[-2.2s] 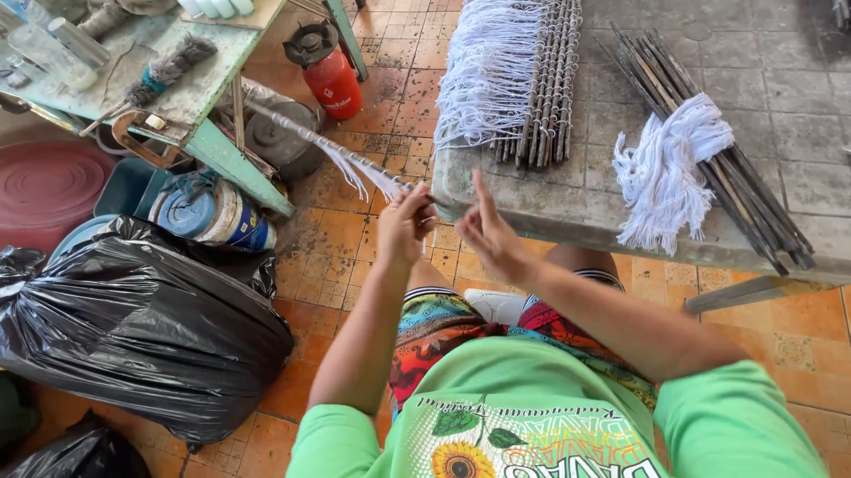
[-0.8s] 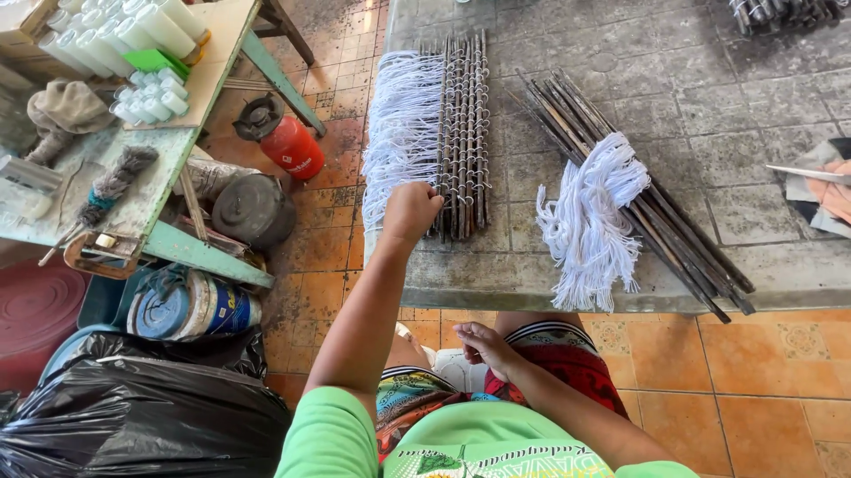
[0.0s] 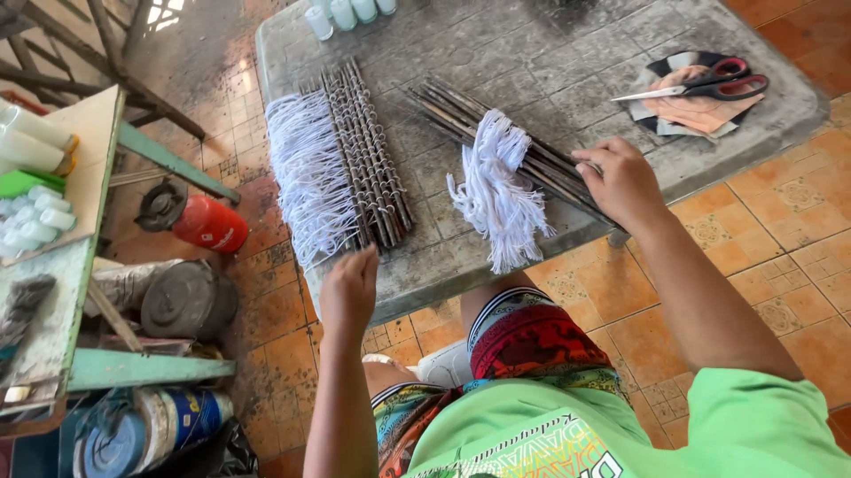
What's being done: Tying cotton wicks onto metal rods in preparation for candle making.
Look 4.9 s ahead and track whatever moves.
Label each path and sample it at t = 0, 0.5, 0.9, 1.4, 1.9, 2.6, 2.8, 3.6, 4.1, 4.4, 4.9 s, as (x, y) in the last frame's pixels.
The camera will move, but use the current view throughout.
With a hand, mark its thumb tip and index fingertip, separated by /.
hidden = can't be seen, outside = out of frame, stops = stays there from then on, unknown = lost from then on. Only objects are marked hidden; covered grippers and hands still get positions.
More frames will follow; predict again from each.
metal rod with white wicks: hidden (513, 131) (464, 69) (253, 460) outside (178, 404) (214, 352) (185, 402) (201, 421) (232, 417) (243, 398)
small bunch of white cotton wicks: hidden hidden (471, 106) (288, 447) outside (395, 420) (395, 408) (384, 427) (391, 456) (397, 460) (410, 437)
left hand: (374, 258)/(374, 258) (373, 343)/(371, 329) (365, 347)/(364, 334) outside/(225, 429) outside (408, 421)/(405, 409) (402, 421)/(393, 409) (339, 405)/(346, 415) (222, 448)/(215, 453) outside outside/(86, 475)
right hand: (583, 168)/(576, 154) (564, 159)/(566, 150) (565, 132)/(563, 116) (432, 373)/(422, 357) outside (397, 406)/(392, 384) (397, 412)/(391, 398) (384, 428)/(389, 427) (390, 434)/(393, 433) (398, 430)/(399, 423) (411, 411)/(412, 408)

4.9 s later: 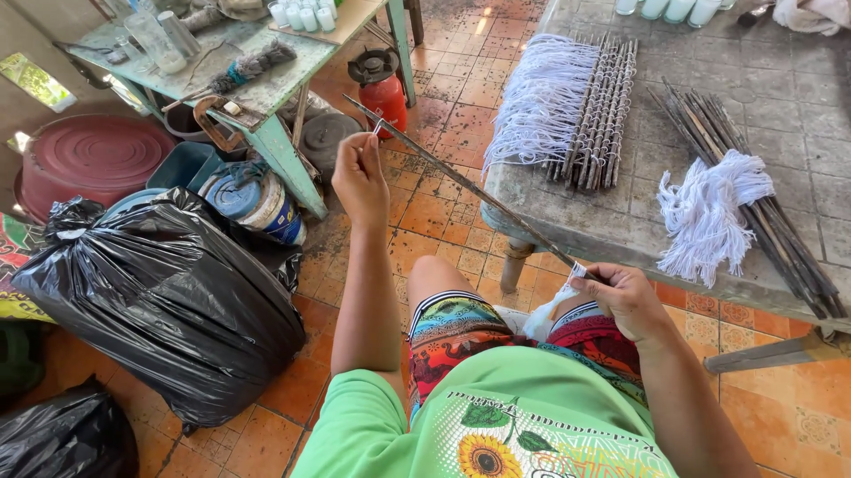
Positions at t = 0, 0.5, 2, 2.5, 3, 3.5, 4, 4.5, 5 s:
metal rod with white wicks: (465, 182) (482, 151) (468, 174) (468, 157) (462, 189) (469, 177) (499, 164) (501, 133) (485, 143)
small bunch of white cotton wicks: (556, 300) (561, 277) (547, 285) (546, 281) (531, 290) (555, 294) (597, 278) (587, 284) (585, 263)
left hand: (370, 140)/(375, 139) (507, 254)/(509, 249) (411, 244)/(413, 244) (565, 273)/(565, 257) (403, 161)/(404, 168) (421, 208)/(426, 200) (533, 262)/(542, 261) (581, 301)/(589, 304) (585, 272)/(582, 260)
right hand: (575, 281)/(575, 282) (573, 261)/(574, 259) (567, 271)/(568, 273) (561, 260)/(563, 263) (558, 276)/(559, 279) (567, 275)/(569, 278) (595, 267)/(595, 269) (612, 262)/(607, 268) (588, 260)/(586, 262)

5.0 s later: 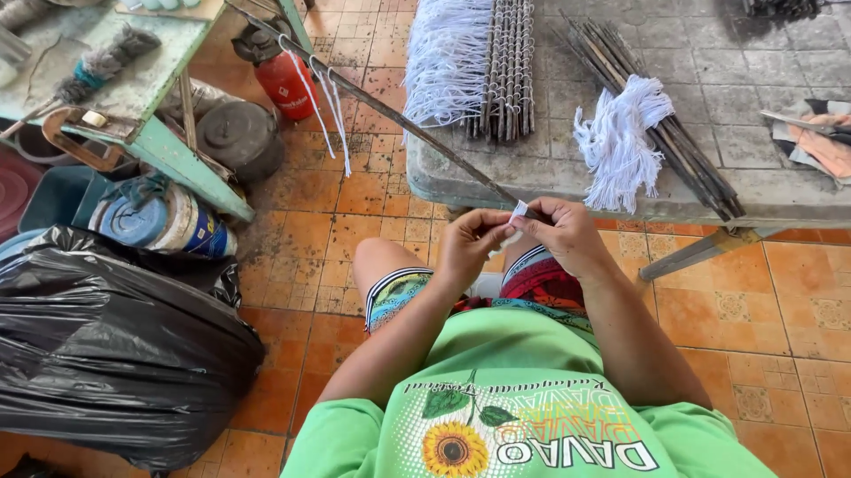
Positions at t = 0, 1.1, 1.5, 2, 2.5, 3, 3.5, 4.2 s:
metal rod with white wicks: (386, 112) (389, 110) (388, 114) (377, 151) (370, 145) (368, 123) (359, 145) (369, 129)
small bunch of white cotton wicks: (515, 219) (501, 238) (506, 219) (483, 251) stops
left hand: (516, 228)/(511, 215) (367, 249)/(366, 237) (506, 234)/(501, 211) (413, 180)/(416, 187) (343, 174)/(351, 169) (459, 237)/(459, 228) (391, 179)/(400, 187) (360, 239)/(361, 228)
right hand: (516, 216)/(515, 218) (516, 217)/(517, 218) (507, 219)/(505, 216) (498, 237)/(499, 240) (499, 233)/(500, 236) (494, 224)/(498, 230) (484, 231)/(489, 236) (495, 229)/(500, 234)

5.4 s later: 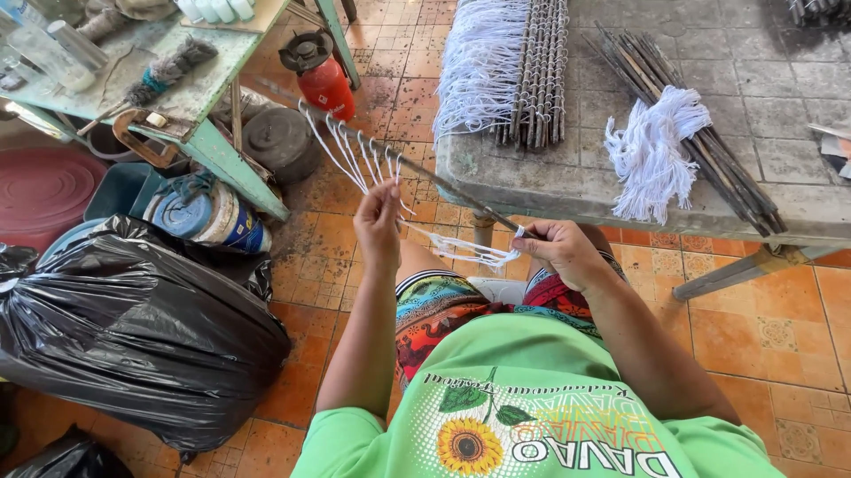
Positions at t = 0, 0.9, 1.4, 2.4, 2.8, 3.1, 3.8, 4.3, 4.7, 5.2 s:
metal rod with white wicks: (392, 155) (414, 123) (397, 128) (385, 143) (387, 142) (377, 158) (401, 135) (402, 126) (391, 149) (397, 138)
small bunch of white cotton wicks: (492, 255) (518, 231) (510, 241) (497, 254) (496, 253) (485, 258) (495, 254) (508, 240) (501, 262) (500, 262)
left hand: (394, 191)/(399, 187) (511, 235)/(511, 226) (494, 220)/(494, 221) (382, 250)/(385, 240) (488, 255)/(487, 238) (471, 220)/(474, 223) (436, 276)/(441, 268) (509, 246)/(504, 221) (425, 192)/(429, 192) (410, 241)/(419, 233)
right hand: (514, 243)/(518, 245) (519, 226)/(518, 216) (514, 231)/(518, 234) (505, 238)/(509, 237) (501, 241)/(506, 241) (501, 247)/(507, 245) (509, 234)/(515, 236) (511, 232)/(515, 233) (504, 237)/(507, 239) (509, 234)/(516, 238)

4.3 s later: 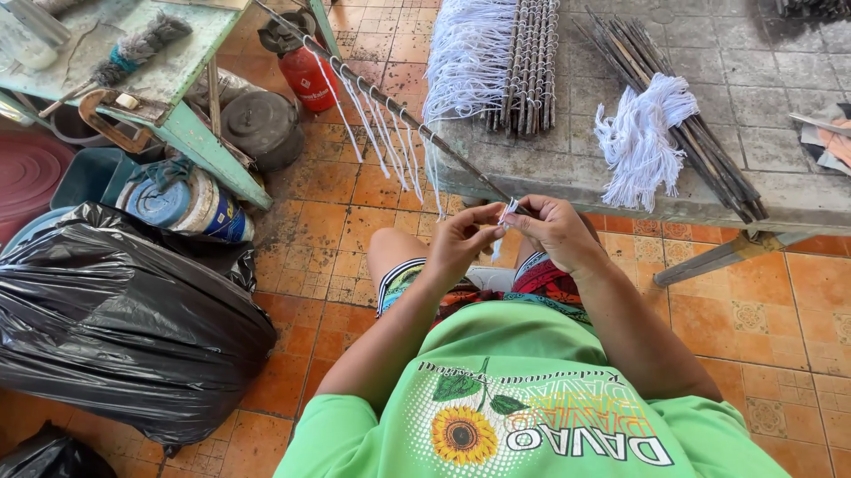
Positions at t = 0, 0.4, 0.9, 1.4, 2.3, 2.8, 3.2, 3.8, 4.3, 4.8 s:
metal rod with white wicks: (395, 108) (384, 132) (390, 120) (392, 112) (409, 104) (391, 128) (393, 121) (400, 104) (410, 103) (419, 98)
small bunch of white cotton wicks: (503, 226) (496, 248) (496, 247) (506, 223) (510, 235) (492, 235) (484, 237) (509, 229) (510, 215) (505, 214)
left hand: (504, 232)/(499, 207) (419, 177)/(423, 177) (402, 227)/(411, 220) (511, 236)/(505, 214) (407, 263)/(409, 259) (487, 209)/(489, 205) (458, 219)/(468, 212) (483, 224)/(497, 206) (501, 227)/(498, 222) (504, 229)/(500, 219)

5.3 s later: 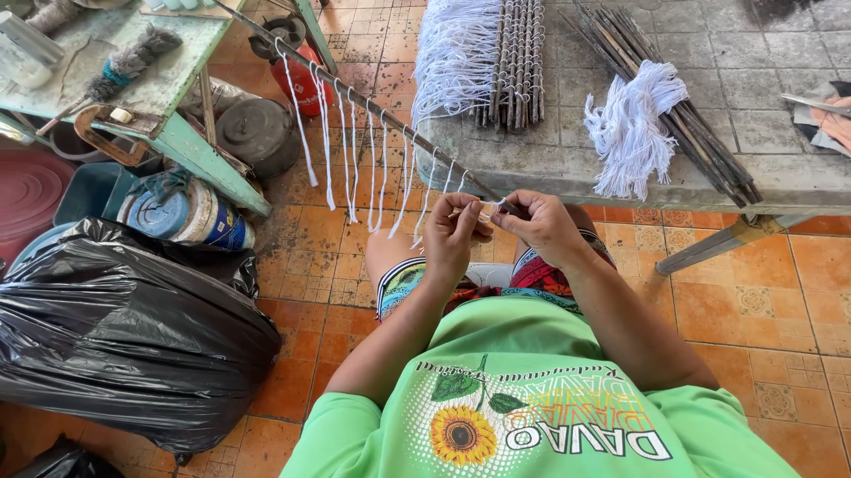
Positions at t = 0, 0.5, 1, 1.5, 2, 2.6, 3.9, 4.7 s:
metal rod with white wicks: (372, 109) (395, 103) (389, 104) (370, 128) (398, 96) (366, 129) (370, 83) (404, 5)
small bunch of white cotton wicks: (492, 210) (490, 210) (496, 212) (484, 231) (500, 224) (487, 204) hidden hidden
left hand: (475, 206)/(478, 204) (489, 225)/(487, 219) (492, 217)/(490, 210) (459, 209)/(463, 213) (389, 260)/(400, 278) (471, 204)/(480, 203) (484, 178)/(492, 163) (428, 62)/(427, 69)
right hand: (492, 216)/(497, 214) (495, 211)/(497, 211) (495, 211)/(496, 209) (491, 220)/(492, 218) (511, 208)/(514, 206) (499, 201)/(493, 213) (496, 136)/(483, 121) (519, 230)/(507, 222)

